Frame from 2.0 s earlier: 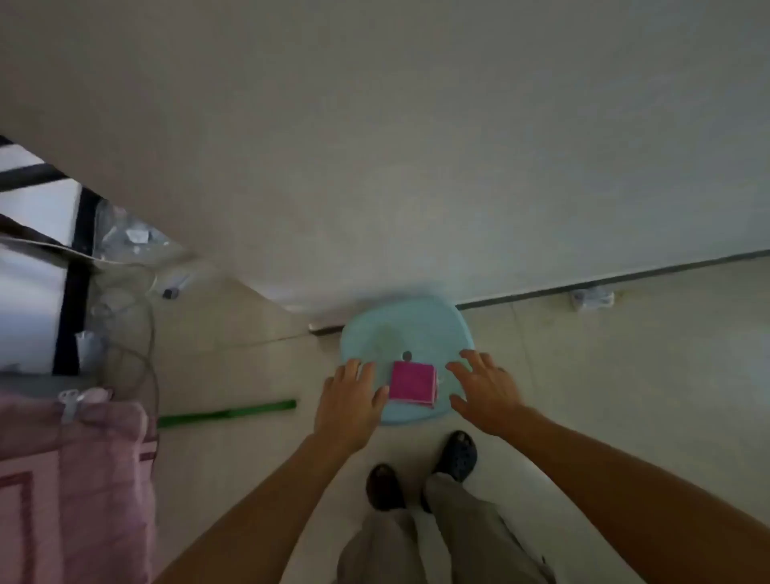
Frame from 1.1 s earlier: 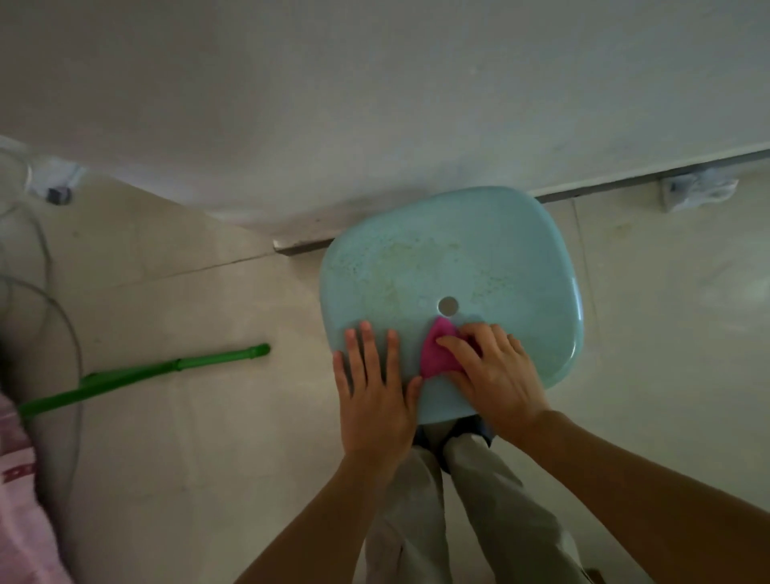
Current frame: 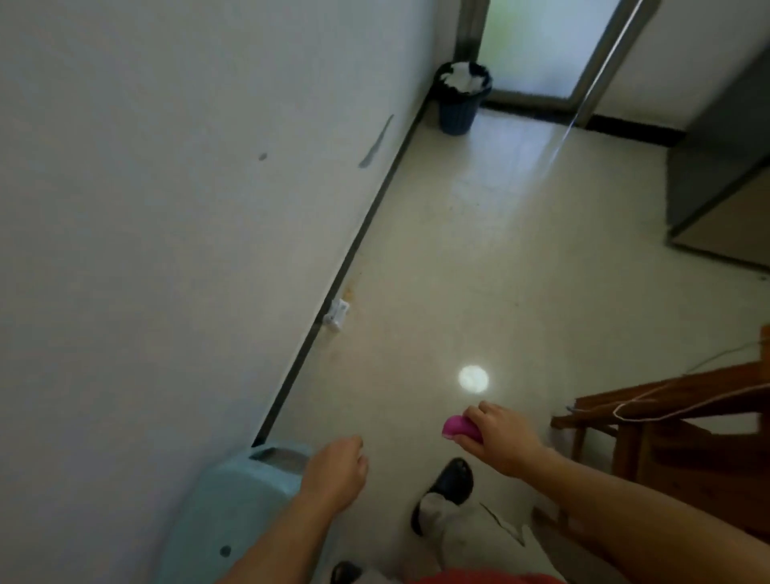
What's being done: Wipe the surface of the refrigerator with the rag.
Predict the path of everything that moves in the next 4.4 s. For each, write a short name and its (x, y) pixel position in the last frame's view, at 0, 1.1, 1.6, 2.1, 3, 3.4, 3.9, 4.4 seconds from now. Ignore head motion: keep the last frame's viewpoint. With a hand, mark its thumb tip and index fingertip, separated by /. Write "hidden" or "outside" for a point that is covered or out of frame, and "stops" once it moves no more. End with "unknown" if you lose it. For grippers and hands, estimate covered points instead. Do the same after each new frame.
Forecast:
pink rag: (461, 427) outside outside outside hidden hidden hidden hidden
left hand: (363, 451)/(359, 446) (720, 137)/(711, 141) outside outside unknown
right hand: (453, 436)/(464, 417) outside outside outside unknown

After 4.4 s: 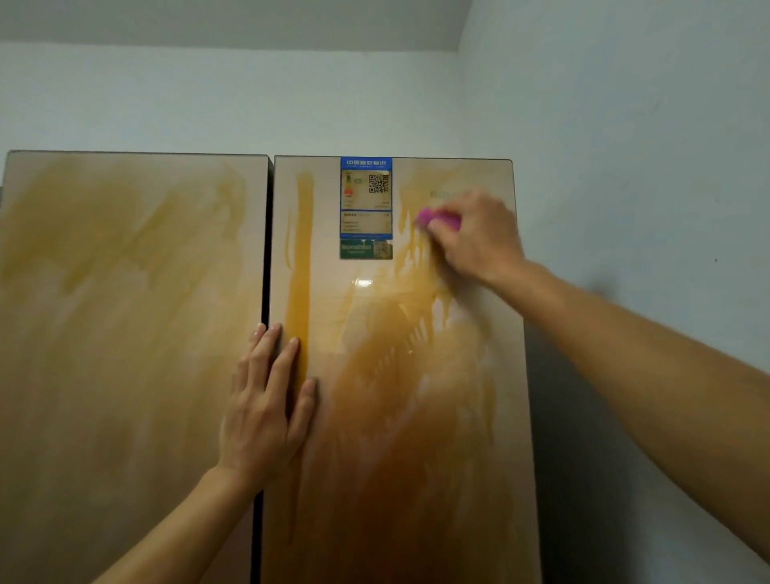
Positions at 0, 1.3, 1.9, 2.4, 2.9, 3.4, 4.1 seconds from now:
pink rag: (439, 220) (435, 166) (492, 158) (390, 161) (341, 157) (310, 169) (341, 219)
right hand: (427, 220)/(423, 219) (421, 163)/(418, 156) (508, 184)/(494, 144) (413, 169)/(387, 143) (359, 162)/(330, 148) (328, 175)/(301, 157) (358, 222)/(342, 208)

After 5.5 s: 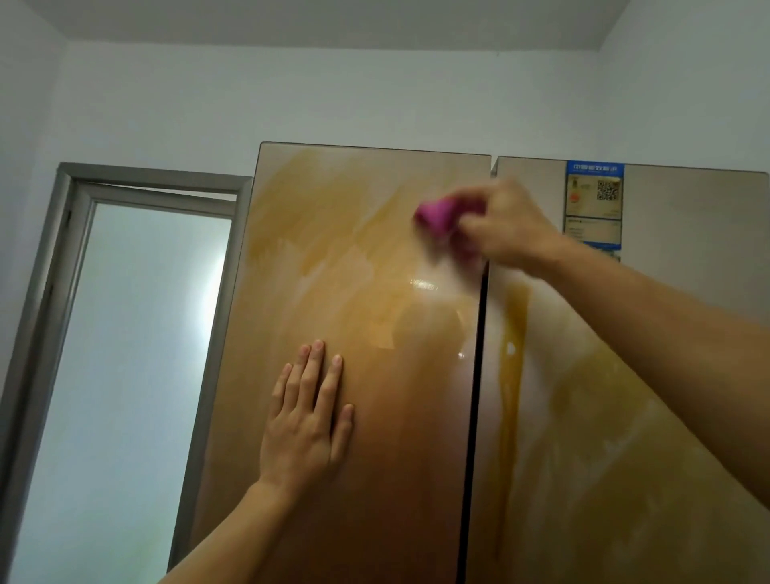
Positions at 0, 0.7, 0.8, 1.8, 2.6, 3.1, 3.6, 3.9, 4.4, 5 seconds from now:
pink rag: (446, 219) (453, 153) (411, 182) (395, 152) (255, 258) (245, 197) (235, 281) (291, 246) (313, 303) (403, 261)
left hand: (351, 396)/(336, 352) (351, 398)/(336, 353) (349, 397)/(335, 353) (272, 404)/(267, 354) (272, 405)/(269, 356) (271, 404)/(268, 357) (271, 403)/(267, 359) (269, 402)/(264, 355) (268, 403)/(266, 356) (269, 408)/(266, 359)
right hand: (466, 224)/(432, 216) (475, 163)/(451, 145) (423, 199)/(407, 180) (393, 151)/(402, 131) (251, 267)/(244, 253) (267, 220)/(238, 204) (253, 292)/(231, 280) (304, 242)/(285, 232) (325, 295)/(312, 290) (409, 260)/(408, 245)

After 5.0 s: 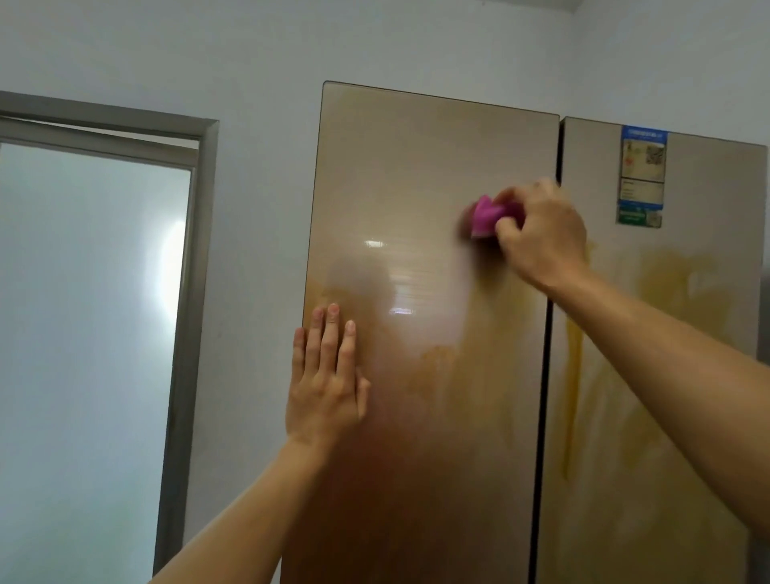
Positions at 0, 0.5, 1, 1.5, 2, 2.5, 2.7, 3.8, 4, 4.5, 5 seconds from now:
pink rag: (492, 218) (519, 236) (533, 307) (573, 308) (601, 393) (605, 380) (672, 281) (721, 368) (754, 253) (762, 285) (684, 396)
left hand: (355, 367)/(345, 319) (355, 367)/(345, 318) (357, 366)/(345, 320) (472, 396)/(469, 362) (535, 406)/(532, 364) (544, 404)/(541, 362) (560, 397)/(552, 360) (565, 395)/(547, 355) stops
right hand: (502, 217)/(496, 202) (526, 237)/(519, 227) (547, 305)/(537, 302) (580, 309)/(573, 305) (608, 383)/(598, 387) (618, 378)/(602, 380) (680, 274)/(670, 272) (722, 354)/(714, 357) outside/(756, 248) outside (695, 383)/(676, 372)

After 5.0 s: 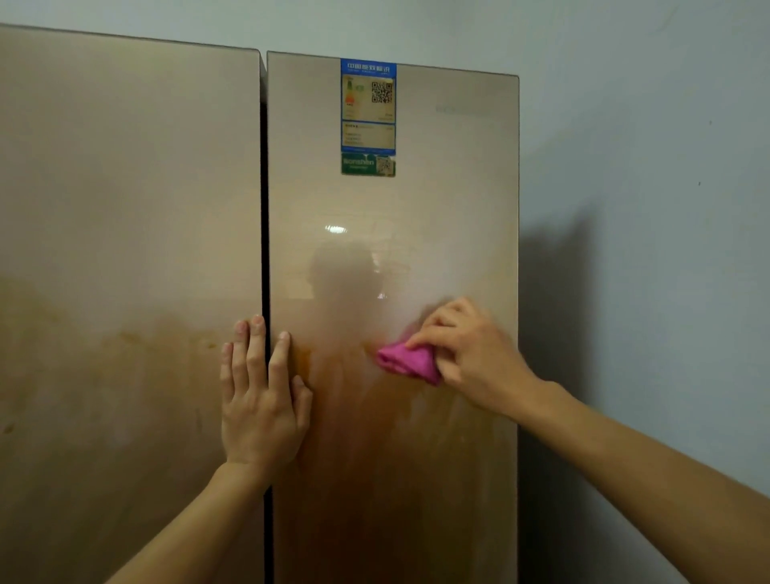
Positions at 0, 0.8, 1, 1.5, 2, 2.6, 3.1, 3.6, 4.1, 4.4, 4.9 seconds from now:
pink rag: (409, 361) (469, 361) (496, 277) (475, 476) (418, 407) (370, 460) (338, 382) (353, 289) (312, 343) (285, 426) (240, 331)
left hand: (296, 371)/(277, 329) (294, 370)/(276, 329) (292, 370)/(277, 329) (292, 371)/(276, 329) (293, 373)/(278, 330) (285, 385)/(281, 336) (189, 434)/(194, 385) (193, 436)/(196, 387) (193, 437)/(198, 388) (191, 437)/(199, 389) (74, 457)/(86, 408)
right hand: (420, 346)/(405, 335) (478, 375)/(471, 347) (500, 289)/(511, 258) (496, 486)/(475, 462) (429, 430)/(420, 405) (376, 476)/(364, 453) (340, 403)/(341, 385) (361, 309)/(362, 286) (332, 316)/(322, 307) (293, 450)/(283, 411) (247, 356)/(251, 328)

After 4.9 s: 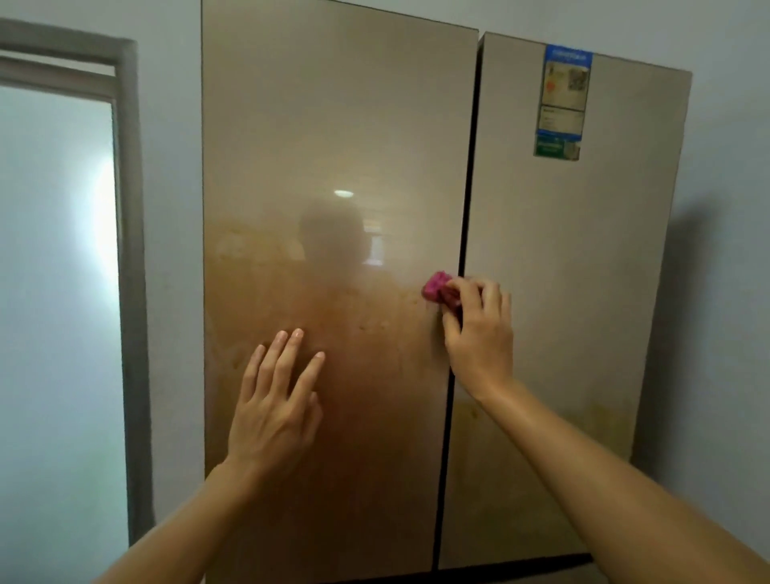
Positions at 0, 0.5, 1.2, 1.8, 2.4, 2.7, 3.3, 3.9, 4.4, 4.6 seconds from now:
pink rag: (442, 290) (435, 260) (363, 333) (323, 397) (320, 398) (327, 217) (284, 199) (234, 202) (210, 288) (212, 435)
left hand: (312, 387)/(314, 347) (284, 396)/(281, 349) (283, 396)/(280, 349) (283, 397)/(281, 350) (282, 397)/(281, 351) (267, 404)/(275, 363) (229, 421)/(251, 392) (217, 461)/(240, 434) (191, 493)/(222, 459) (180, 507)/(221, 475)
right hand: (448, 311)/(452, 288) (437, 278)/(443, 247) (376, 354)/(362, 320) (337, 413)/(311, 387) (336, 408)/(306, 391) (337, 229)/(335, 194) (291, 214)/(293, 177) (244, 223)/(238, 184) (226, 308)/(213, 272) (226, 443)/(210, 429)

